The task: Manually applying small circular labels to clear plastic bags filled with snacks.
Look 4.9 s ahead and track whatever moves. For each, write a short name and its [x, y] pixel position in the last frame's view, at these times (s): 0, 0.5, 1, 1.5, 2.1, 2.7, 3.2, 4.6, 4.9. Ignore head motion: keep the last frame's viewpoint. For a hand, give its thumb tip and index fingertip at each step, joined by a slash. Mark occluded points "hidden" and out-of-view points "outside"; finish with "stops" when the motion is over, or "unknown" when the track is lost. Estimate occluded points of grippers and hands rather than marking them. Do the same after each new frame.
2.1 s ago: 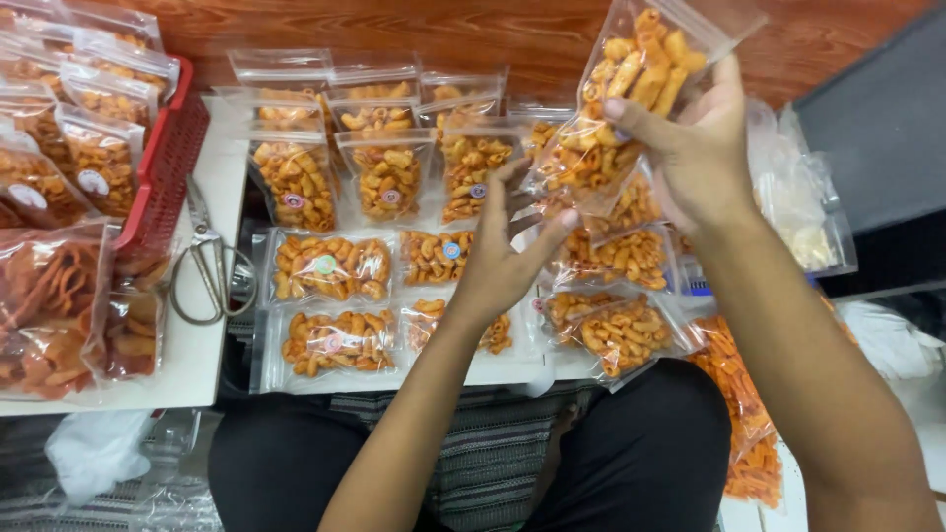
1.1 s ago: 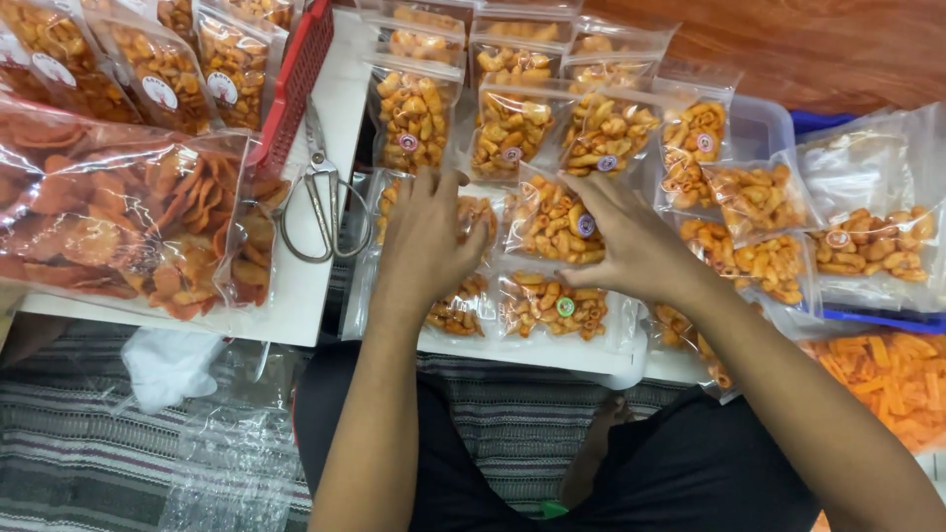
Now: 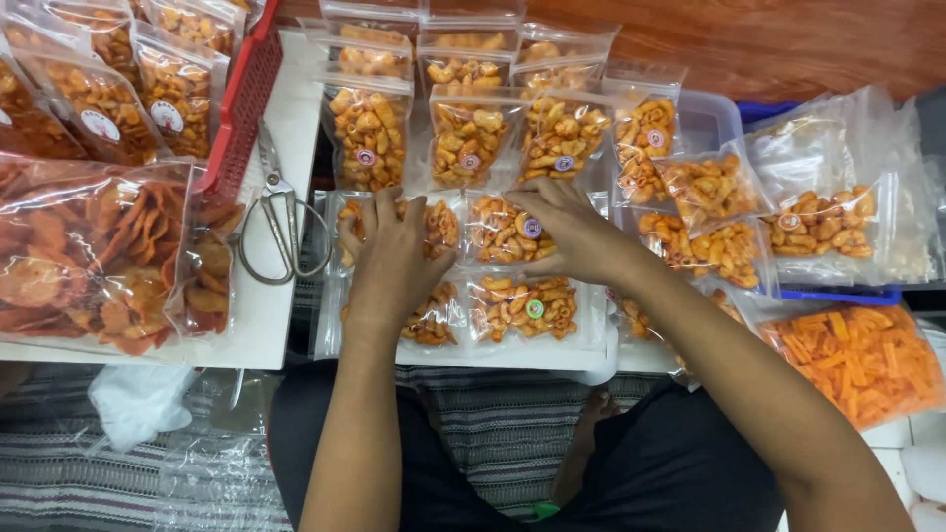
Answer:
snack bag with pale pink label: [645, 143] [645, 143] [653, 130] [761, 39] [540, 234] [424, 315] [391, 316] [406, 310] [397, 315]
left hand: [455, 257]/[421, 207] [509, 251]/[505, 227] [679, 282]/[688, 231] [684, 276]/[691, 218] [503, 244]/[495, 257] [376, 369]/[382, 395] [364, 361]/[369, 321] [399, 371]/[412, 308] [528, 350]/[529, 291]
right hand: [525, 283]/[507, 206] [672, 103]/[706, 83] [662, 117]/[688, 86] [773, 47]/outside [561, 237]/[547, 167] [475, 379]/[445, 273] [431, 364]/[391, 277] [498, 364]/[478, 289] [581, 326]/[569, 257]

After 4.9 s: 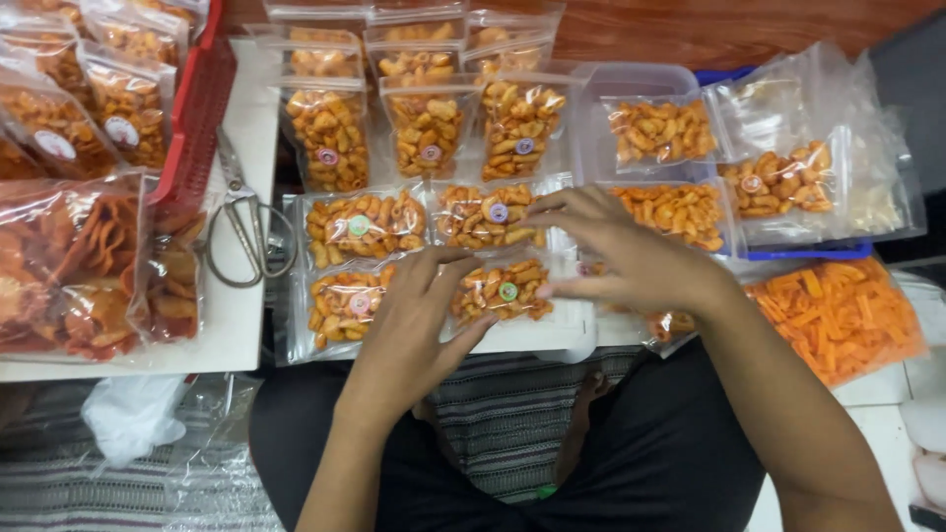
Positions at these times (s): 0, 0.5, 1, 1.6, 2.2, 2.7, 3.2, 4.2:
snack bag with red label: [782, 182] [777, 177] [863, 149] [532, 246] [491, 288] [488, 292] [490, 292] [515, 291]
left hand: [492, 328]/[487, 270] [657, 267]/[676, 209] [663, 255]/[684, 194] [483, 246]/[470, 189] [463, 276]/[433, 222] [400, 296]/[400, 257] [404, 294]/[408, 254] [643, 264]/[667, 236]
right hand: [541, 300]/[526, 235] [795, 163]/[853, 138] [919, 133]/[931, 117] [607, 229]/[614, 199] [517, 332]/[501, 247] [525, 335]/[503, 259] [521, 342]/[501, 254] [689, 158]/[676, 131]

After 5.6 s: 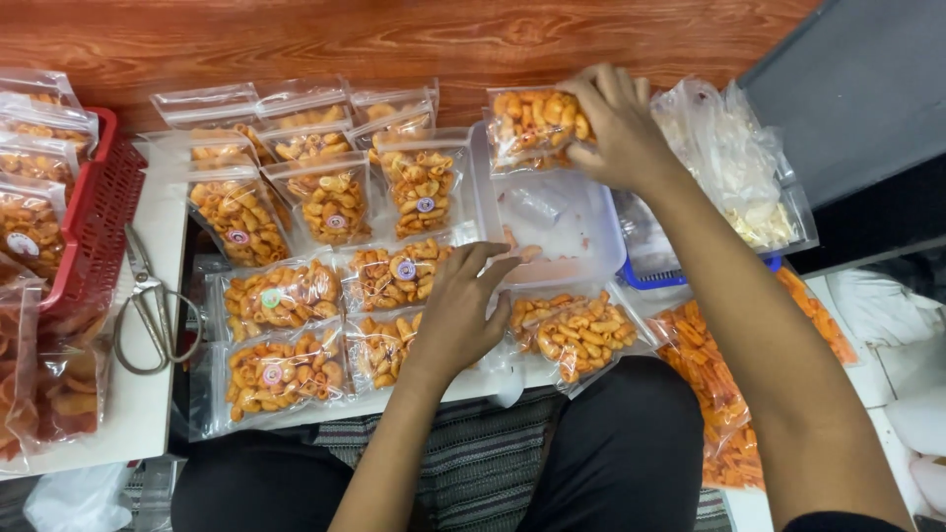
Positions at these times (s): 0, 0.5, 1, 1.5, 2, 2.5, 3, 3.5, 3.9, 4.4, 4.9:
clear bag of orange macaroni snacks: [587, 334] [588, 335] [579, 336] [570, 304] [528, 201] stops
clear bag of orange macaroni snacks: [535, 316] [535, 316] [535, 316] [535, 316] [535, 316] [545, 329] [552, 332] [572, 318] [606, 300] [536, 254] [532, 248]
left hand: [506, 295]/[519, 260] [571, 396]/[562, 310] [562, 371]/[578, 324] [538, 301]/[543, 247] [468, 316]/[461, 277] [450, 379]/[439, 298] [445, 386]/[446, 303] [436, 384]/[446, 304] [430, 379]/[444, 299] [424, 387]/[442, 305] [423, 390]/[438, 307]
right hand: [573, 148]/[562, 92] [552, 163]/[557, 88] [606, 401]/[571, 304] [579, 352]/[554, 267] [554, 244]/[523, 183] [550, 369]/[530, 307] [566, 367]/[529, 301] [593, 366]/[550, 280] [621, 345]/[567, 262] [550, 295]/[522, 233] [538, 296]/[521, 235]

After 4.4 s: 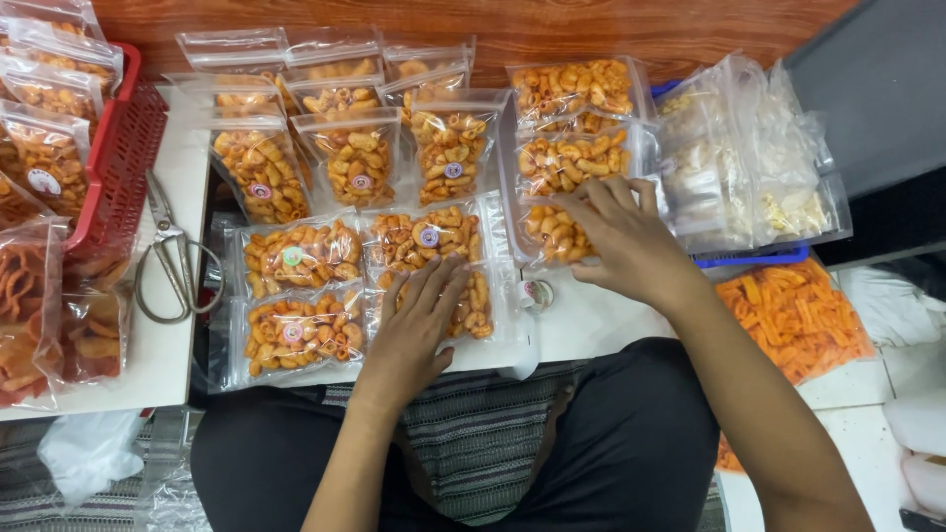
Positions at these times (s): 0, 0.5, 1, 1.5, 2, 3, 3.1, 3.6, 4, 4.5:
clear bag of orange macaroni snacks: [566, 228] [563, 222] [582, 216] stops
small roll of round labels: [537, 294] [537, 294] [537, 294] [531, 296] [574, 310] [598, 303] stops
left hand: [444, 355]/[468, 274] [443, 358]/[463, 275] [538, 339]/[533, 291] [514, 325]/[512, 290] [540, 329]/[540, 296] [581, 328]/[587, 298] [588, 325]/[591, 290] [589, 326]/[588, 319] [572, 317]/[585, 313] [589, 320]/[600, 321]
right hand: [577, 271]/[553, 206] [564, 271]/[552, 207] [560, 307]/[562, 294] [533, 318]/[536, 278] [582, 325]/[576, 296] [606, 308]/[592, 288] [606, 308]/[593, 289] [612, 309]/[594, 286] [633, 319]/[611, 280] [599, 335]/[601, 322]

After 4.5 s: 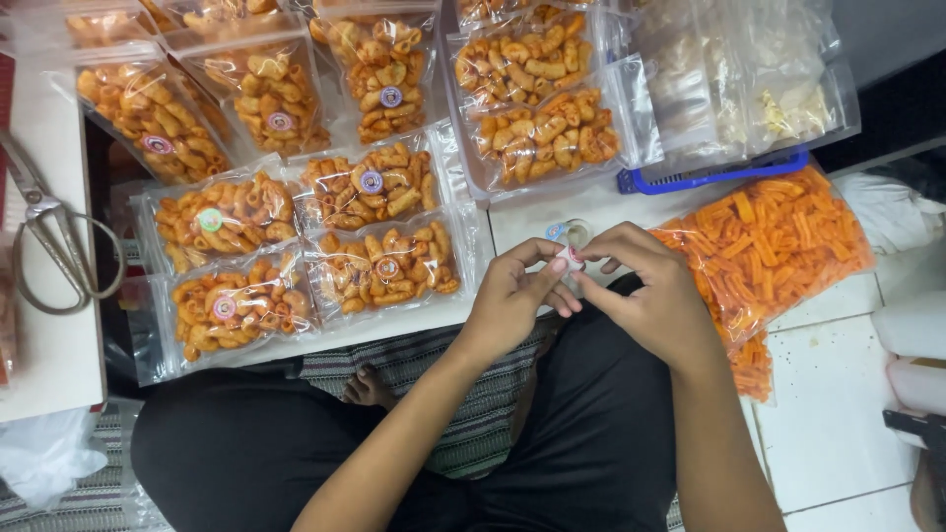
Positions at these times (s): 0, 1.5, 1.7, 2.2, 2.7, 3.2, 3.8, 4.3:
clear bag of orange macaroni snacks: [547, 136] [547, 136] [547, 136] [547, 136] [547, 136] [563, 123] [545, 134] [449, 225]
small round pink label: [569, 260] [547, 246] [542, 239] [557, 259] [574, 221] [582, 218] [592, 235] [518, 253]
left hand: [563, 261]/[577, 261] [541, 240]/[545, 242] [530, 240]/[533, 241] [544, 255]/[550, 256] [530, 175]/[521, 127] [550, 165]/[537, 108] [576, 220]/[543, 125] [418, 208]/[436, 183]
right hand: [573, 277]/[575, 262] [553, 255]/[550, 254] [536, 269]/[535, 264] [559, 246]/[558, 242] [579, 215]/[580, 206] [585, 219]/[586, 211] [600, 233]/[602, 224] [525, 252]/[530, 232]

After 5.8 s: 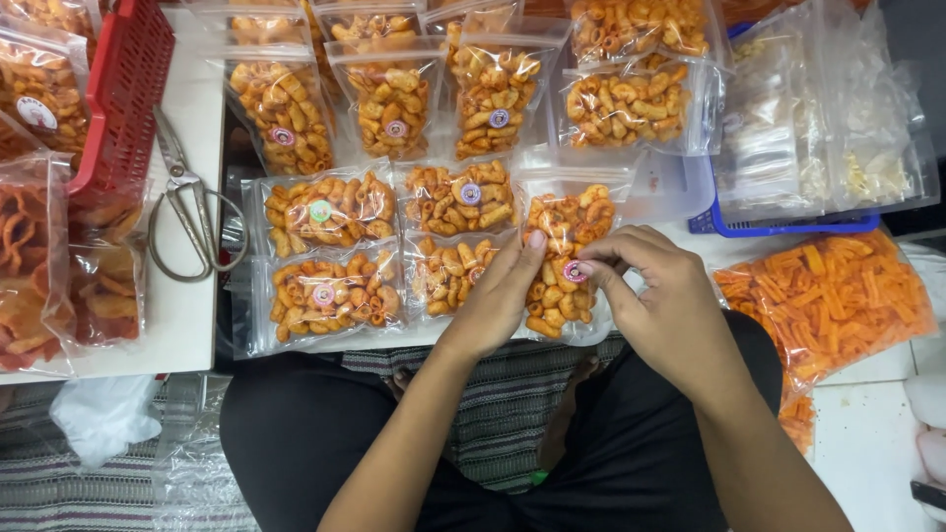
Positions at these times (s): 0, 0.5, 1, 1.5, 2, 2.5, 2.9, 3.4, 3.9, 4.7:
clear bag of orange macaroni snacks: [566, 251] [568, 254] [569, 256] [563, 251] [556, 250] [447, 172] [348, 148] [317, 185] [292, 195] [280, 200]
small round pink label: [575, 272] [575, 274] [572, 276] [570, 267] [561, 264] [480, 192] [385, 155] [340, 176] [313, 183] [290, 186]
left hand: [548, 237]/[564, 216] [548, 238]/[564, 212] [548, 242]/[561, 218] [571, 270]/[574, 225] [545, 256]/[536, 190] [442, 206]/[428, 181] [348, 214]/[359, 219] [372, 312]/[367, 298] [362, 314]/[362, 301] [358, 302]/[362, 284]
right hand: [584, 259]/[574, 254] [584, 265]/[574, 265] [579, 270]/[580, 265] [595, 249]/[599, 243] [591, 237]/[650, 171] [457, 256]/[472, 119] [380, 233]/[356, 88] [363, 245]/[328, 148] [349, 245]/[300, 165] [326, 262]/[279, 168]

